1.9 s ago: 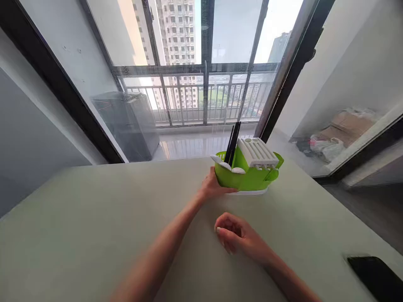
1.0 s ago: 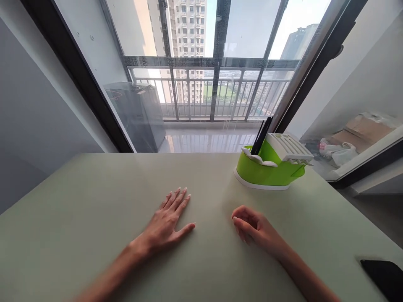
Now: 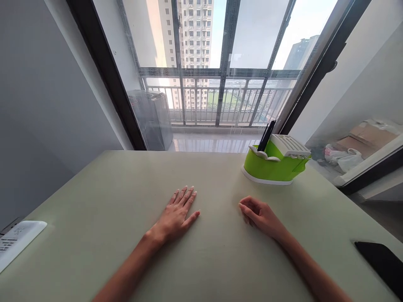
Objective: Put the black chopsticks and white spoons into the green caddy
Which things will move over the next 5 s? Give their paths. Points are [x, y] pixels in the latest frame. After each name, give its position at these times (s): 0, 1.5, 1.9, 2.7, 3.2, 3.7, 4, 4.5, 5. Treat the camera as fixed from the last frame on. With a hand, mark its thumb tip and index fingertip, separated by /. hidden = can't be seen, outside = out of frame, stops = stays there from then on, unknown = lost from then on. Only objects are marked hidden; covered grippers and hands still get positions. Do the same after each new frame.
left hand: [198, 214]/[199, 192] [196, 209]/[199, 192] [196, 209]/[198, 192] [194, 208]/[198, 191] [193, 208]/[197, 191] [192, 209]/[197, 191] [191, 206]/[197, 188] stops
right hand: [241, 205]/[241, 210] [239, 205]/[240, 211] [238, 205]/[239, 212] [236, 205]/[239, 213] [237, 206]/[236, 211] [255, 194]/[256, 194] [254, 193]/[254, 193] [253, 192]/[252, 192] [258, 190]/[259, 188]

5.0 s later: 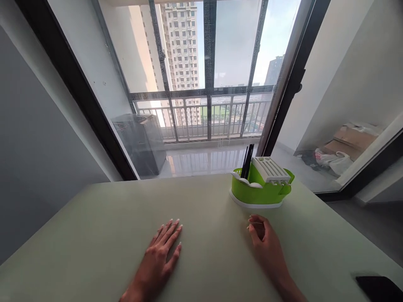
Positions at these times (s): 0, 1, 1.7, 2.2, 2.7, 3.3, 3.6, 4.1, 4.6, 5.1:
green utensil caddy: [261, 186] [261, 186] [261, 186] [261, 186] [260, 189] [237, 200] [221, 214] stops
bunch of black chopsticks: [247, 164] [247, 164] [247, 164] [247, 164] [246, 167] [224, 176] [204, 188] [200, 189] stops
bunch of white spoons: [245, 181] [245, 181] [245, 181] [245, 181] [244, 180] [219, 190] [196, 203] [191, 211] stops
left hand: [179, 247]/[184, 226] [179, 240]/[185, 220] [178, 241]/[183, 223] [177, 244]/[183, 227] [177, 246]/[182, 228] [178, 245]/[183, 229] [179, 247]/[183, 231] [181, 250]/[186, 232] [165, 243]/[171, 230] [174, 174]/[175, 173]
right hand: [250, 223]/[251, 219] [248, 228]/[246, 226] [249, 229]/[247, 226] [258, 223]/[258, 216] [257, 164]/[259, 159] [229, 176]/[234, 167] [204, 187]/[215, 177] [184, 278]/[165, 270] [191, 273]/[188, 286] [189, 275]/[189, 287]

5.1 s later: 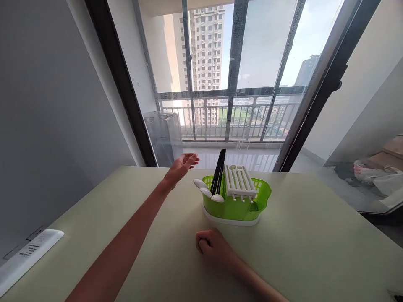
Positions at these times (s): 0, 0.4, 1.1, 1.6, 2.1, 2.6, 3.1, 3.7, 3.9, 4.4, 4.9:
bunch of black chopsticks: [218, 174] [218, 174] [214, 168] [182, 161] [148, 211] [125, 237] [128, 234] [127, 240] stops
bunch of white spoons: [207, 192] [207, 192] [207, 192] [207, 192] [207, 192] [207, 192] [207, 192] [207, 192] [207, 192] [207, 192] [219, 197]
left hand: [197, 156]/[197, 157] [229, 161]/[225, 160] [221, 150]/[219, 153] [165, 148]/[165, 150] [150, 186]/[148, 186] [151, 209]/[145, 207] [152, 205]/[145, 202] [171, 183]/[168, 177] [187, 171]/[191, 168] [226, 208]/[219, 191] [228, 204]/[221, 195]

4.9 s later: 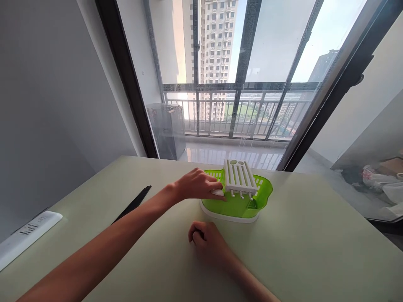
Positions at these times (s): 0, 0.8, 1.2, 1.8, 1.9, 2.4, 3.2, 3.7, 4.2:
bunch of white spoons: [216, 191] [205, 180] [169, 170] [148, 213] [149, 214] [146, 218] [141, 224] [145, 218] [145, 218]
left hand: [225, 199]/[218, 189] [216, 170]/[205, 166] [170, 153]/[163, 165] [163, 198]/[153, 201] [164, 199]/[153, 202] [164, 203]/[154, 205] [160, 205]/[154, 207] [168, 192]/[169, 186] [265, 208]/[259, 178]
right hand: [196, 237]/[191, 244] [196, 237]/[190, 245] [196, 238]/[190, 245] [196, 238]/[190, 245] [196, 238]/[190, 245] [196, 238]/[190, 245] [196, 238]/[191, 245] [196, 238]/[191, 245] [191, 222]/[193, 211]

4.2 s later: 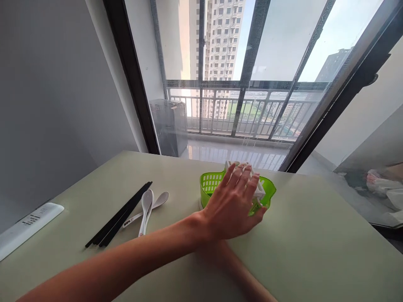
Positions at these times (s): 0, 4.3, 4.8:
left hand: [268, 208]/[264, 178] [212, 215]/[218, 228] [211, 215]/[217, 227]

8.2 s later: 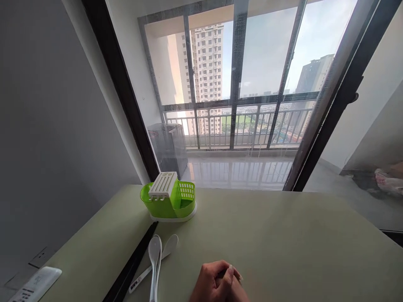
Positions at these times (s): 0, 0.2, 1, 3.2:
bunch of black chopsticks: [133, 263] [133, 263] [133, 263] [117, 278]
left hand: [234, 269]/[244, 281] [216, 267]/[220, 265] [133, 267]/[123, 245] [116, 274]/[121, 260]

